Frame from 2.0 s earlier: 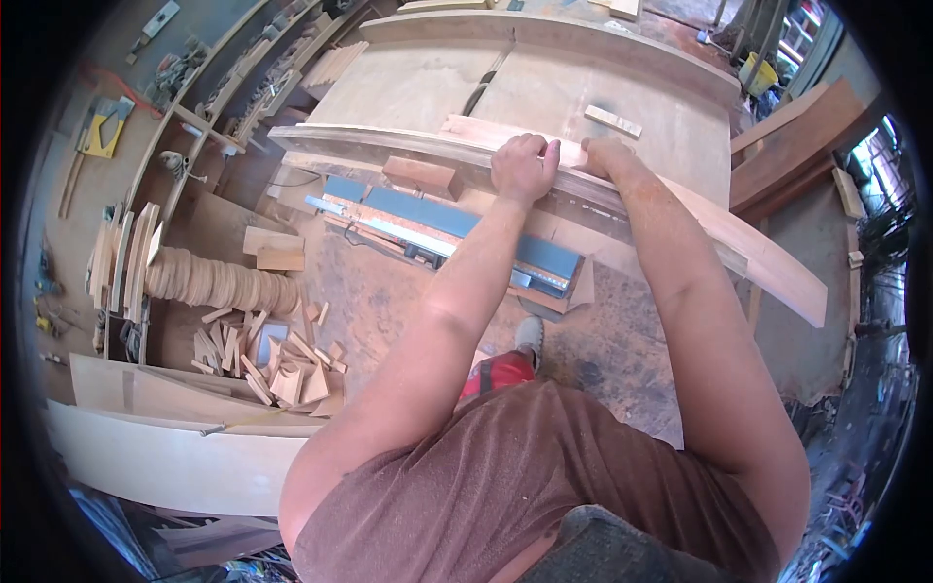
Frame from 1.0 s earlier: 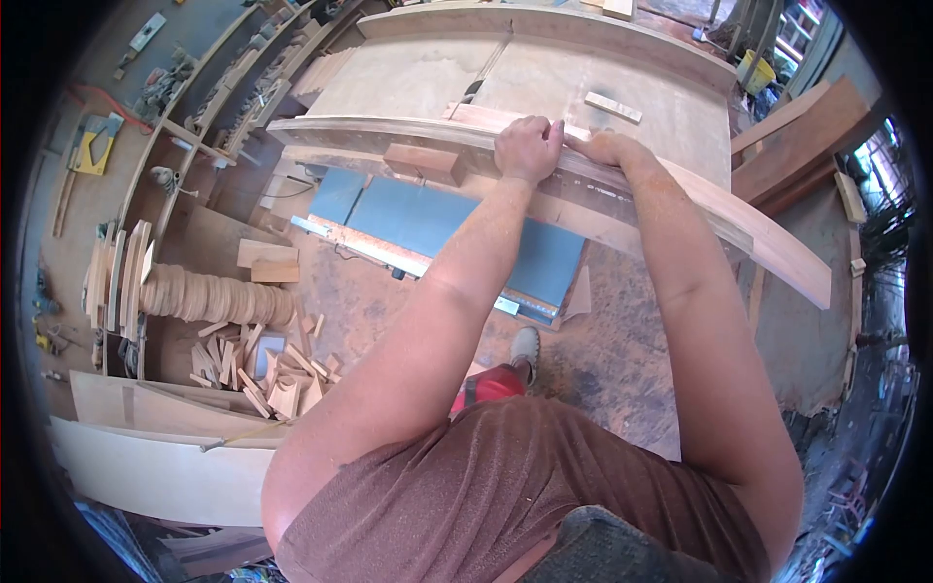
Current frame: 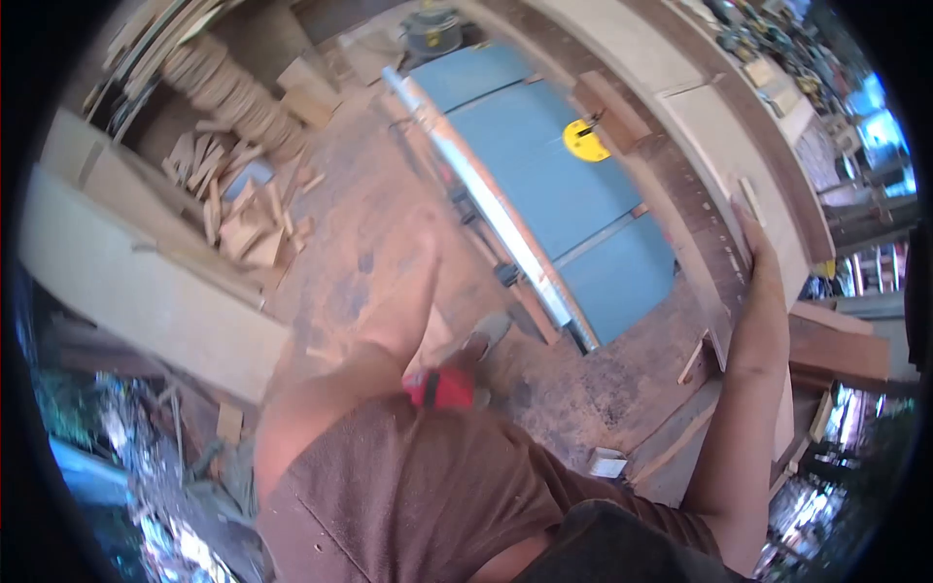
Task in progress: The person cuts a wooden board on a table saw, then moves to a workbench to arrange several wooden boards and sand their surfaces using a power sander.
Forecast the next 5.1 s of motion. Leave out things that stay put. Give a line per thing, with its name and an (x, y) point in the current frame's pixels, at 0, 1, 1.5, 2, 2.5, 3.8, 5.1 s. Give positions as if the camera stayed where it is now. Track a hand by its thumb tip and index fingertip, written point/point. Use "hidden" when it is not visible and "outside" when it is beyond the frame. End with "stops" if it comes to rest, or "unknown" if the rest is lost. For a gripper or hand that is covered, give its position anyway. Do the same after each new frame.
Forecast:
long pale wooden board: (776, 335) (767, 291) (760, 297) (670, 331) (648, 300) (656, 305) (787, 397)
plywood crosscut sled: (700, 138) (694, 133) (685, 136) (606, 172) (621, 175) stops
small wood offcut: hidden hidden hidden hidden (543, 128) (479, 68) (478, 65)
left hand: (420, 206)/(436, 208) (769, 205)/(763, 197) (753, 217)/(730, 207) (675, 292)/(649, 284) (457, 144)/(451, 144) (471, 56)/(463, 52) (812, 336)/(867, 279)
right hand: (732, 194)/(727, 197) (732, 196)/(740, 199) (718, 214)/(725, 217) (652, 311)/(670, 270) (643, 319)/(666, 281) (641, 315)/(667, 287) (759, 448)/(765, 449)

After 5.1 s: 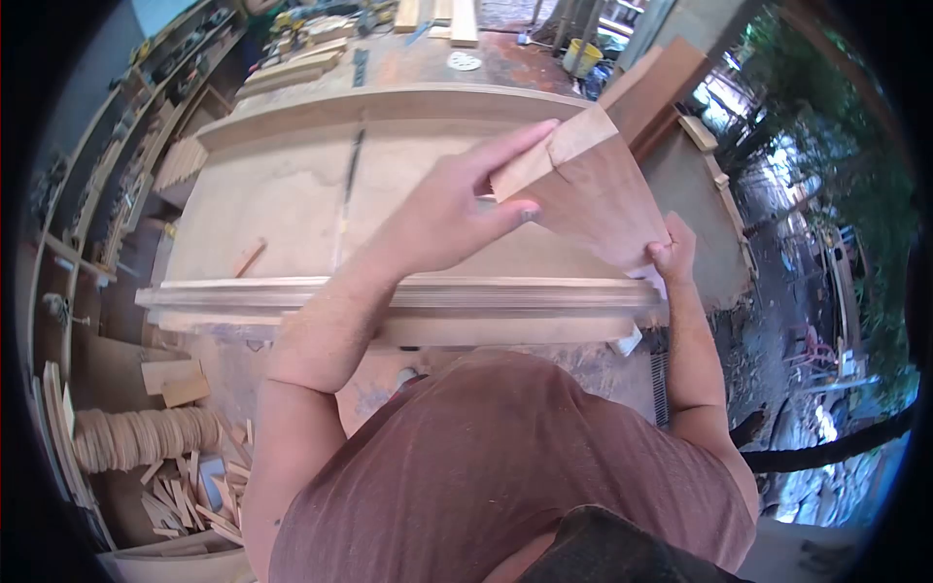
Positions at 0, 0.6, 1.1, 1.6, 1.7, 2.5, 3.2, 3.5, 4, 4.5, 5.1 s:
long pale wooden board: (605, 211) (734, 245) (718, 237) (718, 223) (710, 207) (630, 44) (538, 32) (508, 25) (468, 0) (482, 37) (528, 64)
left hand: (537, 209)/(542, 123) (757, 203)/(755, 167) (727, 158)/(720, 154) (725, 197)/(716, 182) (719, 214)/(712, 203) (637, 51)/(628, 58) (542, 2)/(520, 8) (494, 6)/(476, 14) outside/(435, 7) (596, 12)/(574, 19) (630, 37)/(617, 48)
right hand: (644, 240)/(657, 228) (726, 274)/(715, 267) (707, 255)/(700, 258) (719, 226)/(708, 231) (715, 219)/(705, 223) (651, 96)/(643, 93) (602, 61)/(592, 68) (568, 32)/(560, 39) outside (472, 25)/(453, 20) (497, 35)/(482, 35)

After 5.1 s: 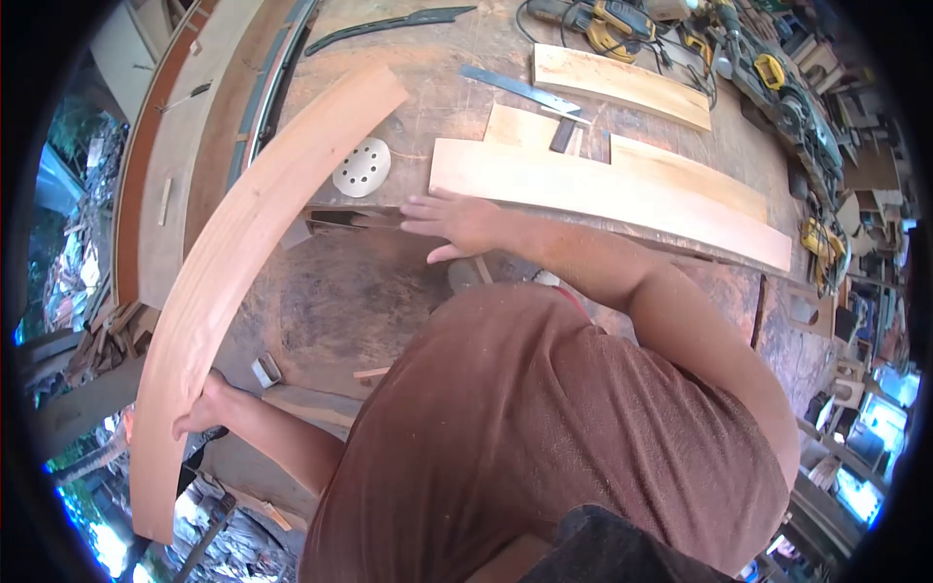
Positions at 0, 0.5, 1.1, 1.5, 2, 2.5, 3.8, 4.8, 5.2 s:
long pale wooden board: (226, 259) (272, 173) (361, 170) (337, 291) (288, 223) (359, 256) (533, 210) (650, 201) (663, 209)
long pinkish wooden board: (620, 194) (620, 194) (661, 205) (646, 184) (659, 113) (636, 75) (653, 96) stops
left hand: (172, 441)/(147, 383) (170, 371)/(157, 314) (248, 449)/(203, 356) (324, 549)/(253, 481) (249, 501)/(200, 438) (327, 519)/(271, 457) (282, 369)/(284, 305) (641, 207)/(638, 223) (552, 138)/(529, 119)
right hand: (437, 247)/(419, 205) (519, 227)/(524, 178) (687, 239)/(682, 191) (699, 239)/(692, 189) (685, 154)/(686, 108) (656, 102)/(647, 60) (695, 180)/(710, 115) (749, 261)/(756, 222) (726, 256)/(732, 211)

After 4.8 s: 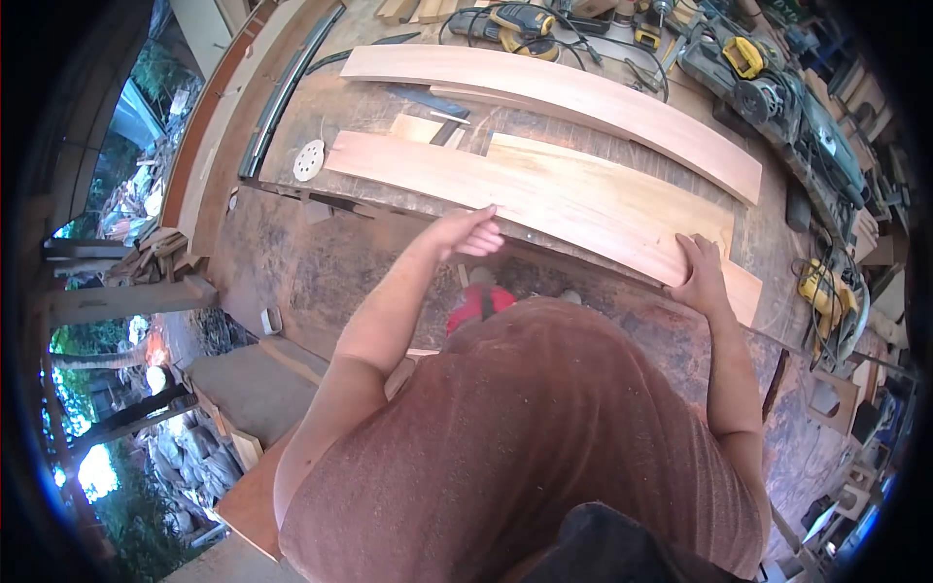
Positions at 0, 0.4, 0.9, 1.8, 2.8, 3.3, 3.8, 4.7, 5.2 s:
teal and black orbital sander: hidden hidden hidden hidden (713, 10) hidden hidden (627, 167) (592, 145)
left hand: (484, 197)/(492, 216) (428, 139)/(416, 125) (430, 134)/(427, 117) (498, 146)/(498, 130) (513, 177)/(513, 155) (527, 156)/(520, 141) (523, 156)/(517, 144) (523, 203)/(519, 187) (514, 185)/(513, 168)
right hand: (672, 287)/(681, 233) (616, 268)/(629, 211) (560, 232)/(576, 178) (678, 8)/outside outside unknown

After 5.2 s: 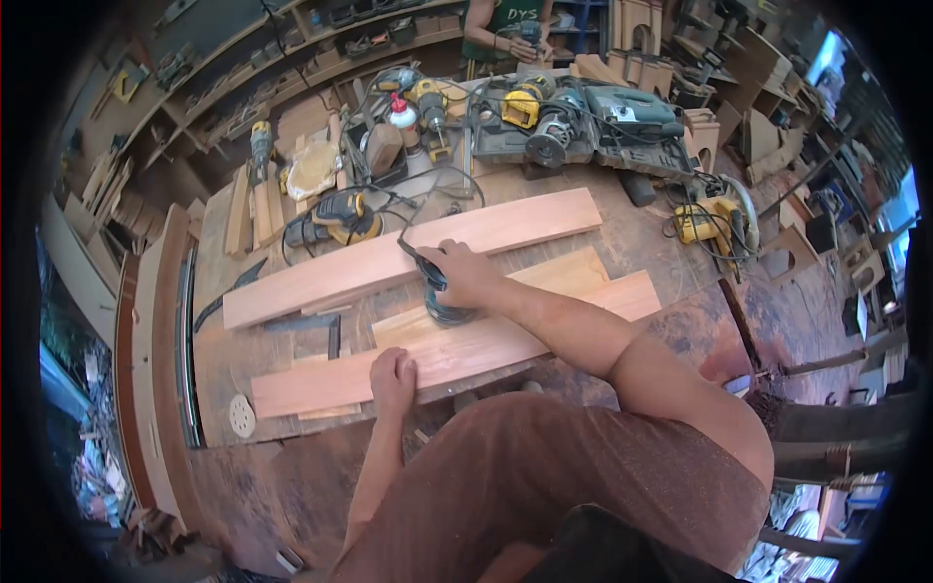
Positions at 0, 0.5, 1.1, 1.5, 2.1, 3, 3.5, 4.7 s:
left hand: (412, 362)/(402, 349) (411, 330)/(411, 322) (658, 370)/(656, 361) (743, 361)/(739, 352) (810, 253)/(806, 253) (715, 212)/(709, 218) (689, 184)/(681, 189) (686, 159)/(686, 168)
right hand: (444, 289)/(425, 247) (467, 296)/(458, 251) (682, 453)/(681, 453) (721, 436)/(717, 439) (783, 348)/(781, 349) (752, 213)/(751, 214) (712, 155)/(713, 157) (640, 95)/(639, 95)

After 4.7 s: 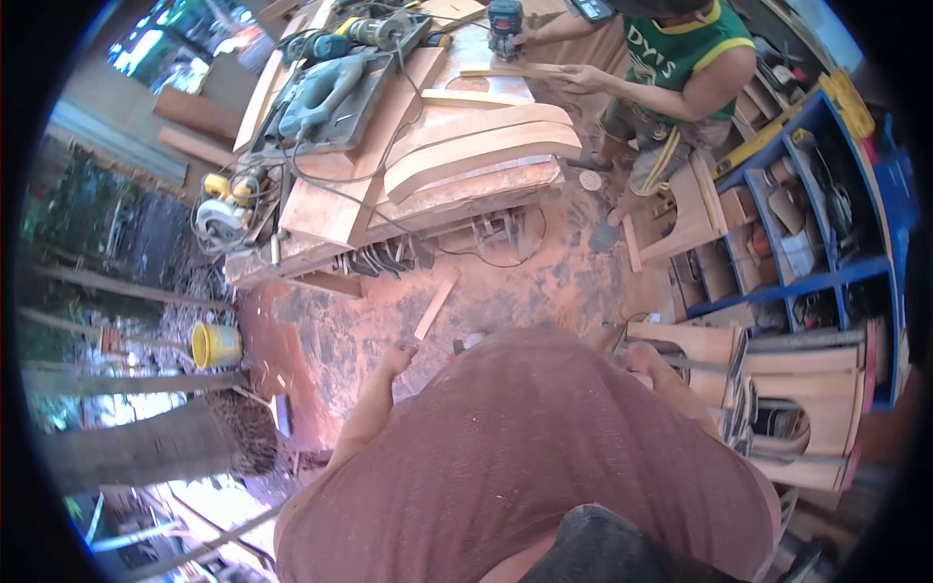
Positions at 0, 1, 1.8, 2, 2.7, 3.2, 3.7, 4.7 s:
black power cord: (423, 242) (419, 231) (449, 284) (463, 289) (533, 296) (508, 312) (486, 336) (467, 352)
left hand: (415, 342)/(412, 346) (419, 220)/(421, 228) (408, 261)/(416, 264) (418, 256)/(424, 261) (516, 269)/(529, 282) (397, 270)/(423, 274) (450, 306)/(459, 312) (440, 335)/(444, 344)
right hand: (620, 352)/(625, 356) (623, 354)/(628, 354) (509, 295)/(502, 286) (506, 309)/(499, 298) (625, 274)/(626, 270) (619, 337)/(621, 336) (608, 311)/(603, 306) (615, 332)/(612, 330)

